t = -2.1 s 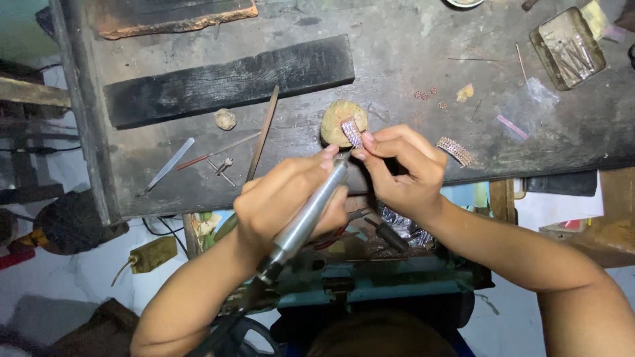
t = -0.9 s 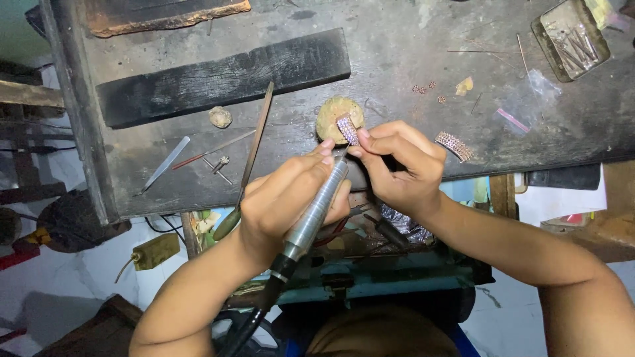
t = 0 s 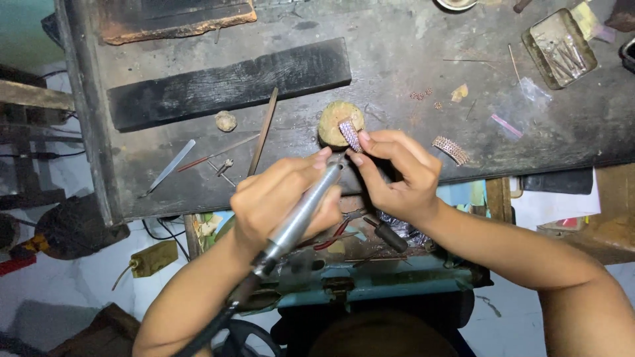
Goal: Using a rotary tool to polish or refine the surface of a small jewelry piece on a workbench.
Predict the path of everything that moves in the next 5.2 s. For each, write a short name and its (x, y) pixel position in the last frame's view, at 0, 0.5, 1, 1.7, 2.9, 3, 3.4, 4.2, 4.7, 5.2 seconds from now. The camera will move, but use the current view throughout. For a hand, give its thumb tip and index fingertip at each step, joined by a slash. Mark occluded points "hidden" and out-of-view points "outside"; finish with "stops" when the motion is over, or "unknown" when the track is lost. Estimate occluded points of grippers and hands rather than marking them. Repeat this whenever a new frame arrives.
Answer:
silver rotary tool handpiece: (301, 214) (295, 203) (296, 202) (316, 206) (299, 209) (299, 207) (298, 206) (307, 205) (337, 211) (294, 204)
left hand: (331, 179)/(327, 171) (331, 177)/(321, 171) (332, 171)/(323, 167) (341, 167)/(330, 166) (329, 175)/(323, 169) (331, 178)/(326, 169) (329, 174)/(323, 168) (330, 166)/(326, 167) (350, 163)/(346, 180) (328, 168)/(322, 163)

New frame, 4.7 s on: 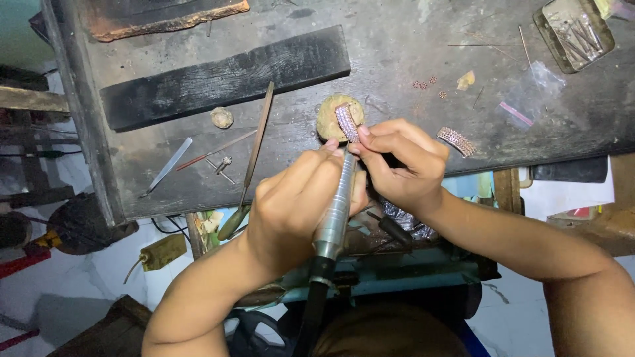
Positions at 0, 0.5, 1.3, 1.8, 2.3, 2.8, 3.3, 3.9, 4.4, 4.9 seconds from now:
silver rotary tool handpiece: (335, 211) (291, 204) (293, 199) (294, 198) (310, 206) (280, 203) (291, 202) (296, 201) (315, 209) (300, 211)
left hand: (347, 160)/(344, 179) (325, 166)/(319, 161) (321, 164)/(320, 159) (319, 160)/(318, 163) (341, 168)/(329, 157) (319, 172)/(315, 164) (330, 178)/(316, 163) (332, 176)/(319, 159) (345, 175)/(331, 165) (331, 173)/(323, 159)

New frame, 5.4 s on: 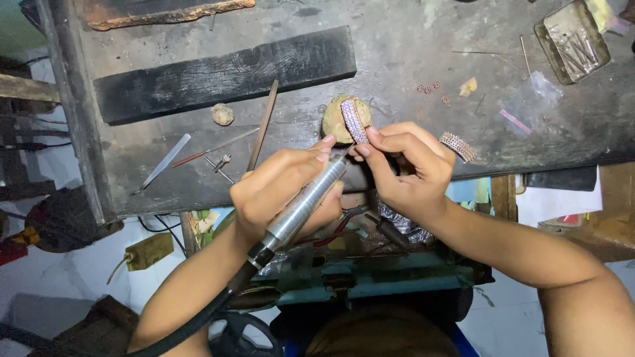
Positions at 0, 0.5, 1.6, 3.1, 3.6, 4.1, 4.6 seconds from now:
silver rotary tool handpiece: (301, 205) (305, 205) (305, 216) (312, 207) (312, 209) (320, 214) (340, 219)
left hand: (337, 176)/(325, 168) (343, 177)/(331, 169) (341, 180)/(332, 172) (347, 177)/(333, 164) (348, 181)/(331, 168) (354, 178)/(339, 166) (359, 173)/(353, 177)

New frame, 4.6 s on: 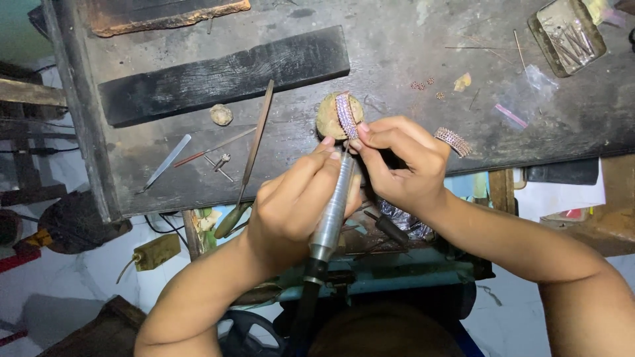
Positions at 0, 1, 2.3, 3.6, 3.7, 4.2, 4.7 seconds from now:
silver rotary tool handpiece: (331, 213) (269, 186) (275, 178) (228, 158) (231, 155) (248, 174) (263, 169)
curved studded jewelry piece: (346, 116) (348, 114) (348, 114) (355, 126) (357, 134) (361, 149) (353, 131)
left hand: (350, 168)/(343, 171) (314, 166)/(301, 144) (325, 162)/(318, 140) (283, 136)/(269, 115) (286, 135)/(273, 110) (296, 151)/(279, 129) (306, 155)/(292, 135)
right hand: (356, 135)/(362, 138) (347, 137)/(352, 107) (346, 138)/(350, 107) (350, 143)/(359, 99) (347, 152)/(359, 116) (353, 165)/(359, 130) (351, 146)/(358, 114)

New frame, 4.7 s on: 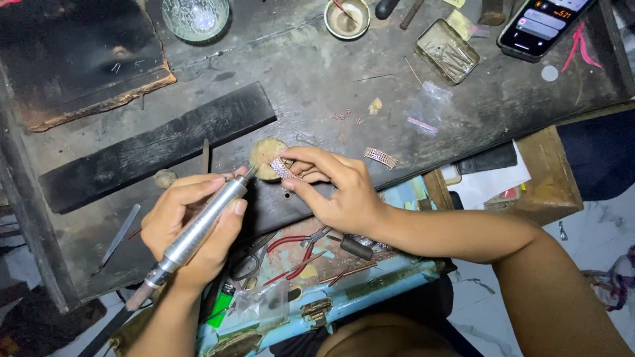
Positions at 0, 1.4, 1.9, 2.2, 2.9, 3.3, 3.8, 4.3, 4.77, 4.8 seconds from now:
silver rotary tool handpiece: (201, 224) (208, 224) (208, 224) (205, 215) (215, 207) (210, 211) (208, 225) (115, 227) (101, 198) (106, 200)
left hand: (241, 201)/(224, 187) (250, 203)/(236, 189) (250, 200)/(237, 186) (253, 194)/(242, 178) (259, 181)/(246, 187) (250, 183)/(248, 188) (250, 199)/(238, 191) (159, 180)/(157, 201) (132, 179)/(116, 213) (132, 179)/(116, 214)
right hand: (285, 183)/(283, 155) (295, 182)/(287, 157) (295, 180)/(287, 157) (293, 179)/(298, 168) (291, 180)/(296, 169) (293, 179)/(297, 168) (293, 182)/(291, 159) stops

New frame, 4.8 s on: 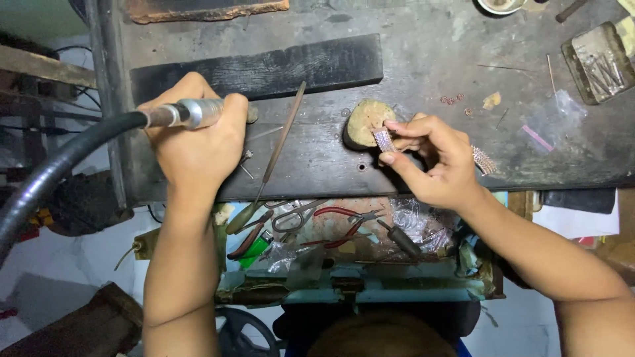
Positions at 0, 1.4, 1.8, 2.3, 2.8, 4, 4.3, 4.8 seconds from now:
silver rotary tool handpiece: (198, 113) (306, 181) (307, 179) (308, 178) (316, 180) (306, 179) stops
left hand: (225, 100)/(205, 131) (357, 158)/(338, 161) (357, 158)/(338, 161) (358, 155)/(338, 161) (365, 153)/(350, 157) (355, 155)/(342, 159) stops

